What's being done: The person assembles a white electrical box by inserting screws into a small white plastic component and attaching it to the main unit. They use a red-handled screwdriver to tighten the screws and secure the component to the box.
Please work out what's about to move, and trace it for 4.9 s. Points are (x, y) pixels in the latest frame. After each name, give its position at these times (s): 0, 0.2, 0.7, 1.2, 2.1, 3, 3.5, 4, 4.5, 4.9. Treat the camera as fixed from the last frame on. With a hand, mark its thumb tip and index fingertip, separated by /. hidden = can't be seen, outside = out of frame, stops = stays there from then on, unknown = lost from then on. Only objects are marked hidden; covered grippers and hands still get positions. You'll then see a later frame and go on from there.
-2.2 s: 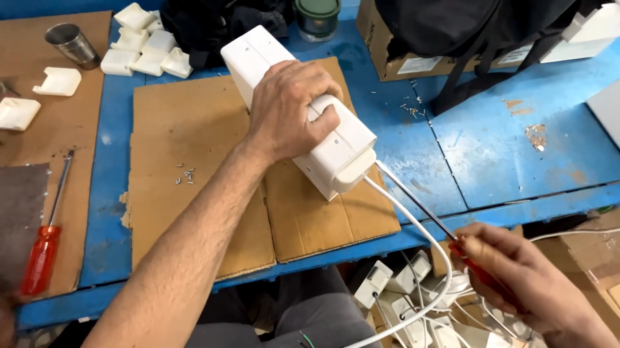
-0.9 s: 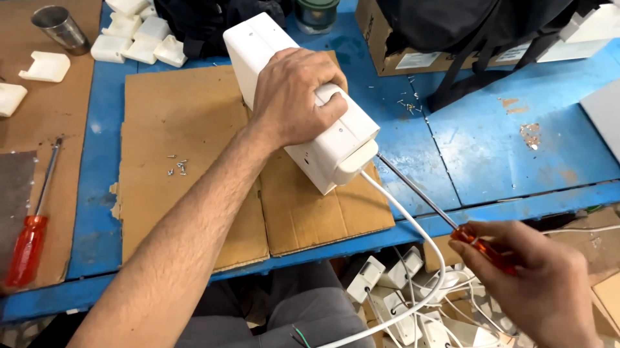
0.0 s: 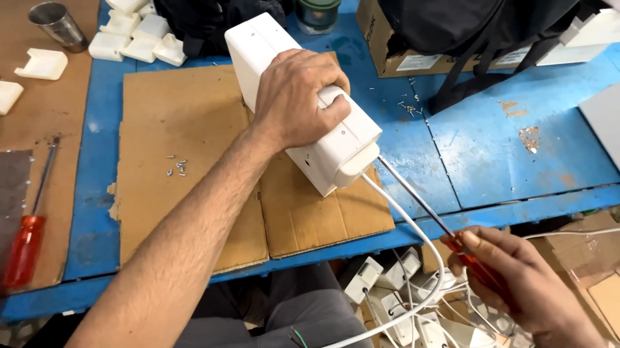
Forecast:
right hand: (471, 240)/(457, 240) (456, 263)/(458, 248) (452, 256)/(458, 248) (465, 234)/(460, 248) (458, 255)/(463, 243) (463, 259)/(473, 238) (482, 234)/(466, 244) (454, 252)/(472, 229) (456, 248)/(449, 242) (457, 237)/(468, 227)

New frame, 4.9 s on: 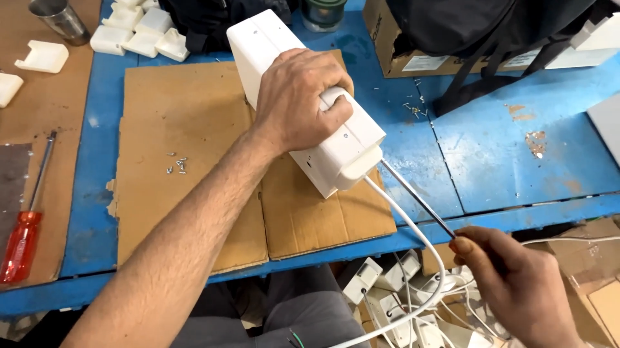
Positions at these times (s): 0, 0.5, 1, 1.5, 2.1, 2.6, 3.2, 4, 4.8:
red-handled screwdriver: (449, 233) (454, 233) (416, 266) (406, 259) (407, 264) (401, 255) (408, 263) (408, 259) (409, 254)
right hand: (461, 242)/(471, 232) (473, 236)/(458, 238) (426, 289)/(427, 265) (410, 282)/(423, 264) (425, 271)/(415, 275) (408, 276)/(421, 258) (426, 256)/(413, 274) (416, 274)/(410, 269) (416, 284)/(424, 270)

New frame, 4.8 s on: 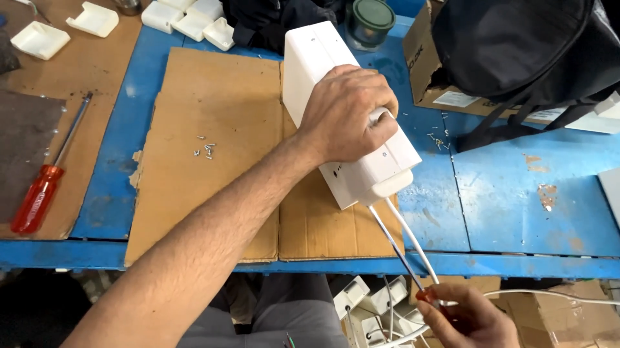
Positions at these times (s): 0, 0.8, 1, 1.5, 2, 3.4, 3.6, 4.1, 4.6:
white electrical box with cable: (349, 116) (347, 114) (347, 114) (346, 115) (347, 114) (346, 114) (342, 115) (340, 124) (343, 130)
left hand: (383, 120)/(381, 121) (384, 119)/(381, 122) (382, 121)/(381, 122) (381, 118)/(379, 121) (381, 120)/(380, 123) (378, 118)/(377, 123) (377, 119)/(375, 123) (369, 130)/(374, 115) (368, 221)/(374, 231)
right hand: (420, 311)/(428, 299) (432, 307)/(432, 292) (442, 294)/(435, 295) (438, 293)/(425, 297) (425, 305)/(434, 292) (437, 290)/(422, 289) (434, 311)/(426, 293) (424, 301)/(429, 289) (430, 311)/(436, 300)

